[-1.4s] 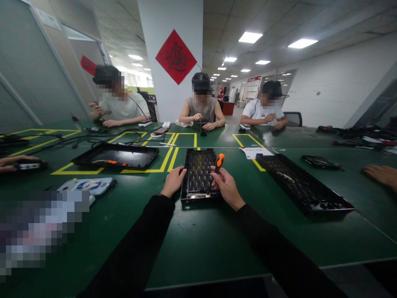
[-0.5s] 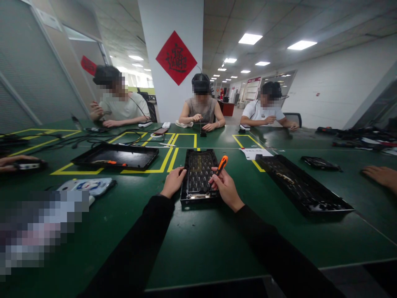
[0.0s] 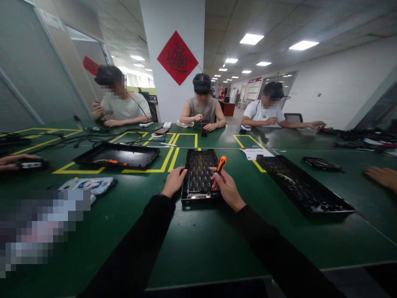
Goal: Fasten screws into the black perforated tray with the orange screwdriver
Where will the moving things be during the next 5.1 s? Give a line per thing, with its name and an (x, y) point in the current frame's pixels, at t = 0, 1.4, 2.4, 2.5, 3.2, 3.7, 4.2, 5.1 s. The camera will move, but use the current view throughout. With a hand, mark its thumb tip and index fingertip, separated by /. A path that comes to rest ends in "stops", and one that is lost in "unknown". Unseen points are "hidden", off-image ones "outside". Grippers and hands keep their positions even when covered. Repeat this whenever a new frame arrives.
orange screwdriver: (221, 165) (225, 165) (224, 166) (223, 166) (222, 165) (225, 165) (230, 176) (164, 157)
left hand: (186, 170)/(186, 168) (186, 170)/(186, 168) (186, 170)/(186, 168) (187, 170)/(186, 168) (186, 170)/(186, 168) (186, 170)/(186, 168) (202, 177)/(204, 171) (165, 165)/(164, 170)
right hand: (216, 175)/(212, 169) (221, 172)/(219, 167) (216, 175)/(219, 164) (216, 176)/(218, 167) (216, 176)/(216, 165) (220, 174)/(221, 162) (220, 179)/(220, 173) (229, 174)/(222, 177)

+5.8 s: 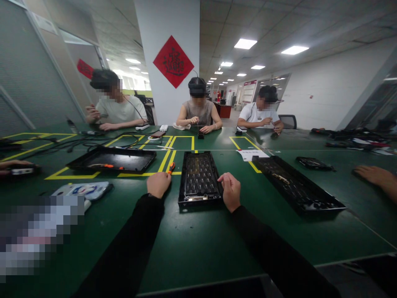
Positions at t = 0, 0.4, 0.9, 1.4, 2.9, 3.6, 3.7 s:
black perforated tray: (200, 178) (201, 178) (200, 178) (202, 178) (310, 174) (294, 185) (294, 185)
black perforated tray: (293, 183) (293, 183) (293, 183) (293, 183) (279, 189) (208, 185) (206, 184)
left hand: (170, 174)/(166, 180) (173, 176)/(168, 182) (175, 176)/(170, 182) (176, 176)/(172, 183) (269, 198)/(264, 197) (191, 196)/(192, 201) (189, 195)/(189, 200)
right hand: (225, 176)/(219, 182) (224, 174)/(222, 181) (218, 174)/(218, 177) (220, 173)/(220, 174) (336, 172)/(333, 175) (318, 185)/(315, 186) (316, 185)/(313, 187)

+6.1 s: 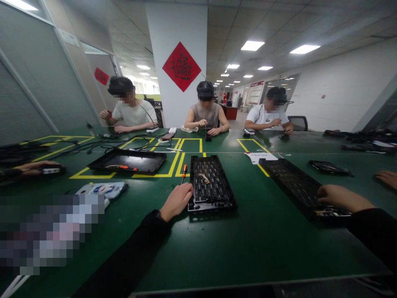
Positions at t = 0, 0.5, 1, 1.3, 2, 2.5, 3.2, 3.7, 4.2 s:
left hand: (192, 191)/(192, 196) (192, 191)/(192, 196) (193, 191)/(192, 196) (193, 191)/(192, 196) (193, 191)/(192, 196) (193, 191)/(192, 196) (192, 191)/(193, 195) (192, 191)/(192, 195) (183, 178)/(179, 179)
right hand: (319, 199)/(318, 197) (325, 206)/(322, 205) unknown

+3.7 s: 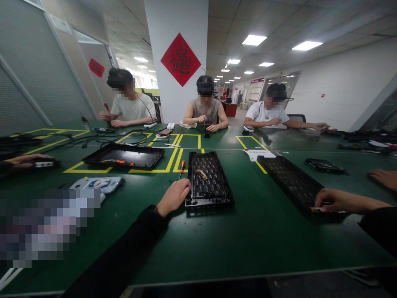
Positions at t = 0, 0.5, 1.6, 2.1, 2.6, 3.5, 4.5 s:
orange screwdriver: (182, 168) (183, 167) hidden (186, 156) (192, 161) stops
tan ribbon cable: (202, 174) (202, 174) (199, 179) (199, 198) stops
tan ribbon cable: (318, 209) hidden (290, 178) stops
left hand: (190, 187)/(190, 191) (182, 173)/(177, 175) unknown
right hand: (321, 210)/(320, 207) (279, 180)/(275, 170) (203, 178)/(202, 179) (203, 197)/(202, 196) (204, 199)/(203, 197) stops

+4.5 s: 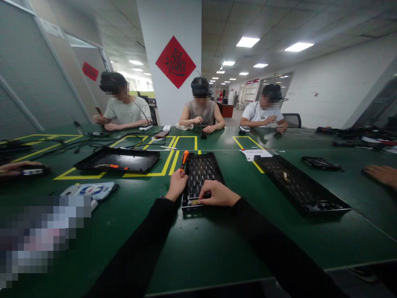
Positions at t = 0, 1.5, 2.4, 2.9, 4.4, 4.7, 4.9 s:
orange screwdriver: (184, 161) (184, 159) (183, 159) (187, 162) (148, 155) (178, 160) (181, 161)
left hand: (185, 177)/(181, 178) (186, 175)/(183, 176) (186, 177)/(183, 176) (186, 176)/(184, 180) (163, 161)/(162, 171) (186, 167)/(184, 174) (189, 173)/(182, 178)

